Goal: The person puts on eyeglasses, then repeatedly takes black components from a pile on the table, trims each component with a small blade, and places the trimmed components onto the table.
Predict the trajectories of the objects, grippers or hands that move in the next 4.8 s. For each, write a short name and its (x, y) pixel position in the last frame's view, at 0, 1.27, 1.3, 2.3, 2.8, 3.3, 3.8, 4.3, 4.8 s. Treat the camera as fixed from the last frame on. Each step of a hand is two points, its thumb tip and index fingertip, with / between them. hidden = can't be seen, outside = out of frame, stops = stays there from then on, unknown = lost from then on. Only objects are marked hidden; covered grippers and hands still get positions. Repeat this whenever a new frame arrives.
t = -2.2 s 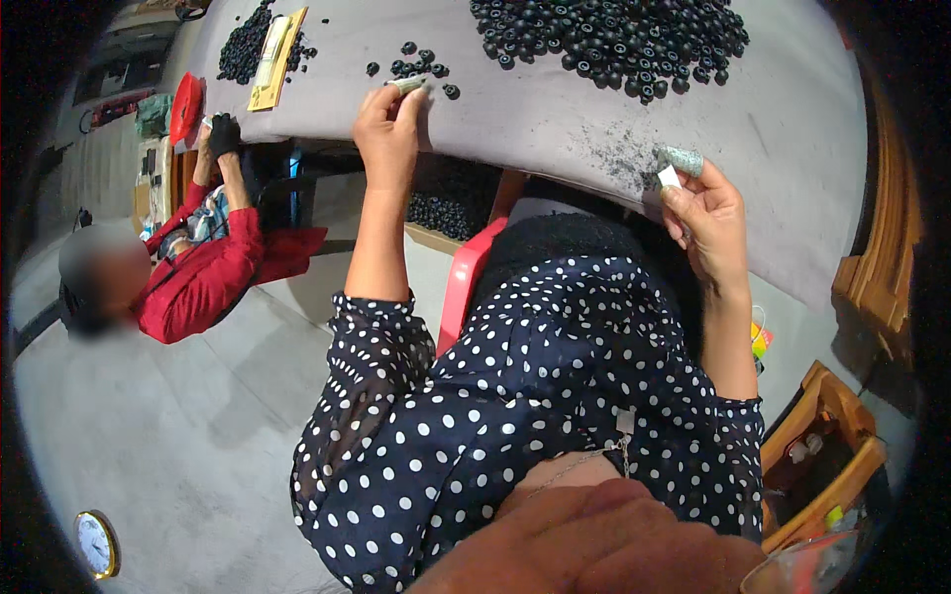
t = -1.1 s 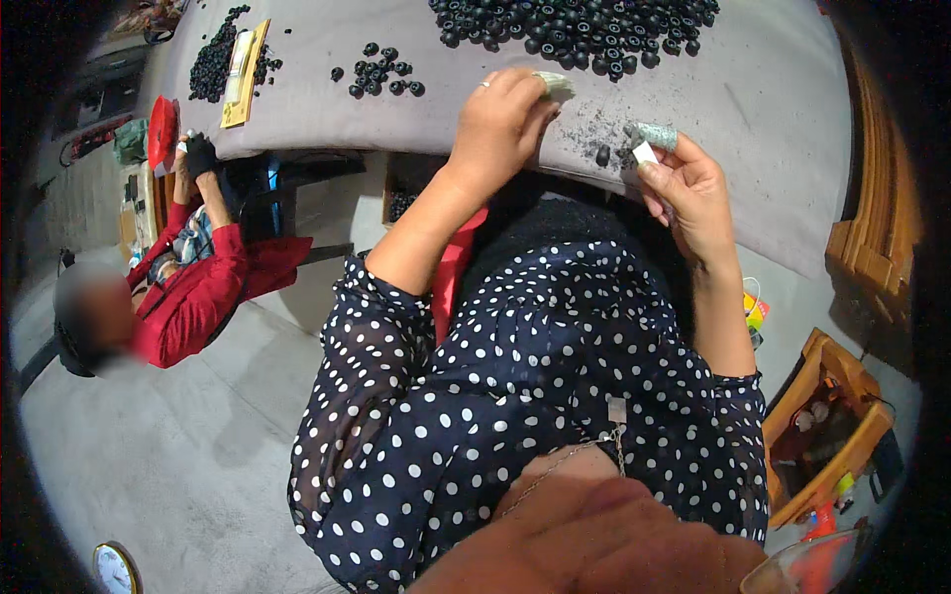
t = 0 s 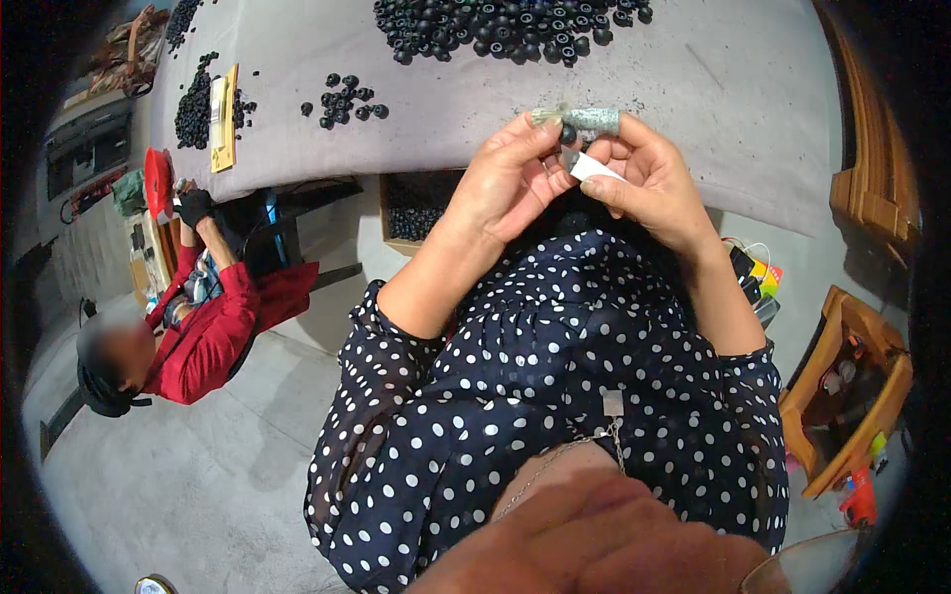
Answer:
small blade with white handle: (585, 166) (588, 168) (588, 168) (590, 168) (591, 175) (590, 174) (614, 134) (632, 112) (632, 113)
black round component: (568, 134) (570, 143) (570, 144) (568, 152) (567, 151) (568, 152) (522, 143) hidden hidden
left hand: (547, 120)/(566, 115) (556, 130)/(568, 120) (556, 130)/(568, 120) (555, 141)/(575, 123) (555, 137)/(575, 118) (555, 141)/(574, 121) (498, 134)/(510, 111) (327, 90)/(307, 89) (391, 79)/(360, 67)
right hand: (589, 178)/(575, 137) (593, 176)/(570, 143) (593, 176)/(570, 144) (596, 179)/(573, 150) (596, 189)/(574, 153) (594, 185)/(573, 155) (613, 149)/(597, 116) (631, 124)/(623, 93) (630, 125)/(623, 94)

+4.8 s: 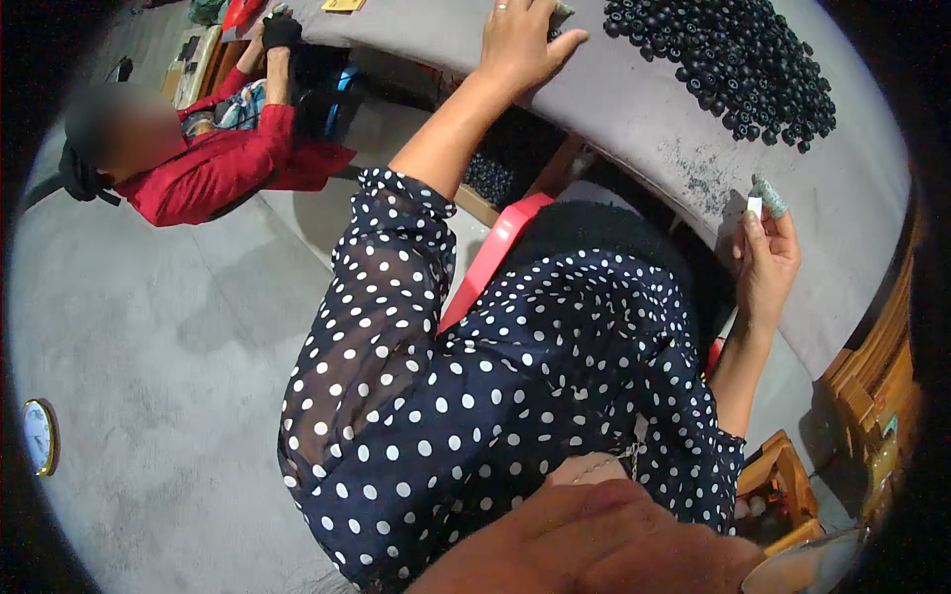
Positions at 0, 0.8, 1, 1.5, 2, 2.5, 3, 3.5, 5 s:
small blade with white handle: (755, 205) (756, 205) (756, 205) (760, 209) (761, 209) (750, 208) (745, 203) (730, 207) (706, 229)
black round component: hidden hidden hidden hidden hidden hidden hidden (722, 176) (708, 196)
left hand: (583, 36)/(564, 6) (520, 59)/(515, 53) (512, 66)/(505, 53) (495, 79)/(490, 70) (686, 89)/(686, 74) (686, 93)/(683, 72) (675, 105)/(676, 88) (705, 174)/(715, 169) (691, 177)/(700, 171)
right hand: (750, 213)/(755, 187) (750, 212)/(755, 187) (751, 215)/(755, 189) (755, 214)/(762, 188) (758, 214)/(763, 187) (748, 217)/(751, 190) (743, 214)/(745, 187) (728, 218)/(730, 189) (710, 237)/(700, 203)

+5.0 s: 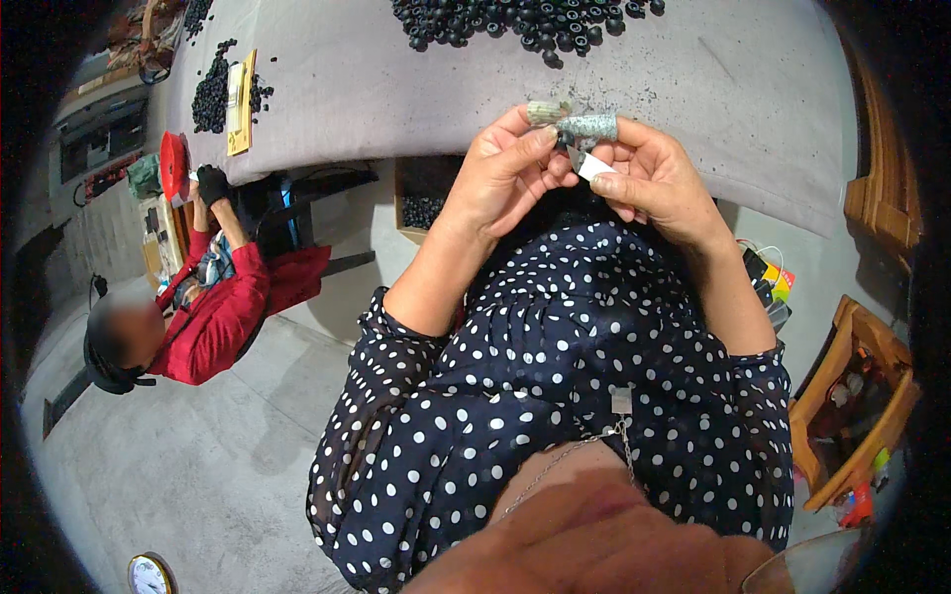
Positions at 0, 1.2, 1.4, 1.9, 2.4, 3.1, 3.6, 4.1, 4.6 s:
small blade with white handle: (591, 166) (592, 156) (586, 166) (591, 159) (589, 169) (613, 130) (626, 121) (621, 118) (599, 143)
black round component: (563, 138) (568, 147) (566, 141) (570, 150) (568, 143) (466, 105) (412, 92) stops
black round component: (551, 59) (551, 59) (551, 59) (551, 59) (551, 59) (551, 59) (551, 59) (559, 85) (565, 112)
left hand: (547, 128)/(560, 115) (558, 136)/(576, 114) (553, 131)/(571, 111) (557, 137)/(575, 115) (554, 138)/(570, 112) (468, 99)/(468, 85) (520, 72)/(521, 54) (550, 76)/(544, 59) (547, 99)/(564, 101)
right hand: (594, 173)/(575, 145) (594, 169)/(574, 142) (592, 175)/(569, 143) (595, 170)/(574, 147) (593, 177)/(574, 149) (613, 149)/(603, 122) (622, 133)/(615, 106) (620, 132)/(613, 112) (604, 153)/(593, 126)

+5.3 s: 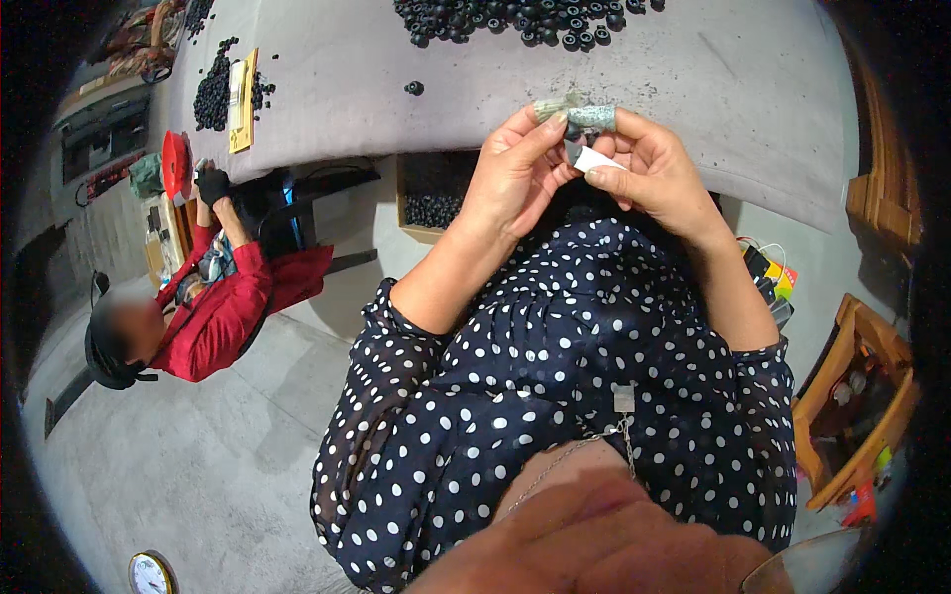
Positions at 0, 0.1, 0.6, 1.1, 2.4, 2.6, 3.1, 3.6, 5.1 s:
small blade with white handle: (590, 159) (591, 155) (593, 157) (592, 156) (595, 147) (592, 155) (597, 148) (644, 104) (636, 106)
black round component: (572, 131) (575, 129) (575, 136) (575, 135) (570, 135) (571, 132) (573, 140) hidden (441, 81)
left hand: (556, 115)/(567, 111) (556, 117)/(566, 112) (558, 125)/(572, 116) (555, 124)/(567, 117) (548, 126)/(567, 121) (554, 120)/(570, 116) (554, 126)/(572, 119) (445, 77)/(437, 74) (541, 54)/(527, 38)
right hand: (592, 169)/(578, 134) (592, 168)/(579, 137) (596, 167)/(580, 146) (595, 162)/(578, 146) (599, 156)/(580, 139) (595, 162)/(580, 141) (602, 158)/(581, 138) (645, 112)/(633, 92) (637, 114)/(626, 102)

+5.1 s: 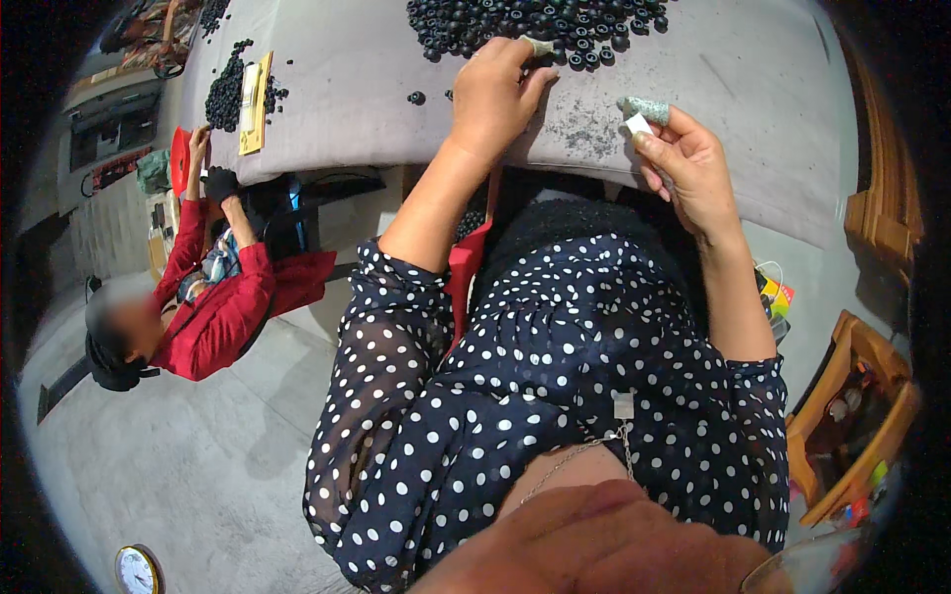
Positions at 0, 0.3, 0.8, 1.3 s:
small blade with white handle: (637, 125) (638, 126) (614, 148) (603, 163)
left hand: (549, 72)/(536, 56) (538, 71)/(536, 58) (567, 110)/(580, 109) (559, 124)/(578, 121)
right hand: (639, 133)/(629, 121) (640, 134)/(629, 123) (619, 157)/(609, 133) (609, 174)/(596, 138)

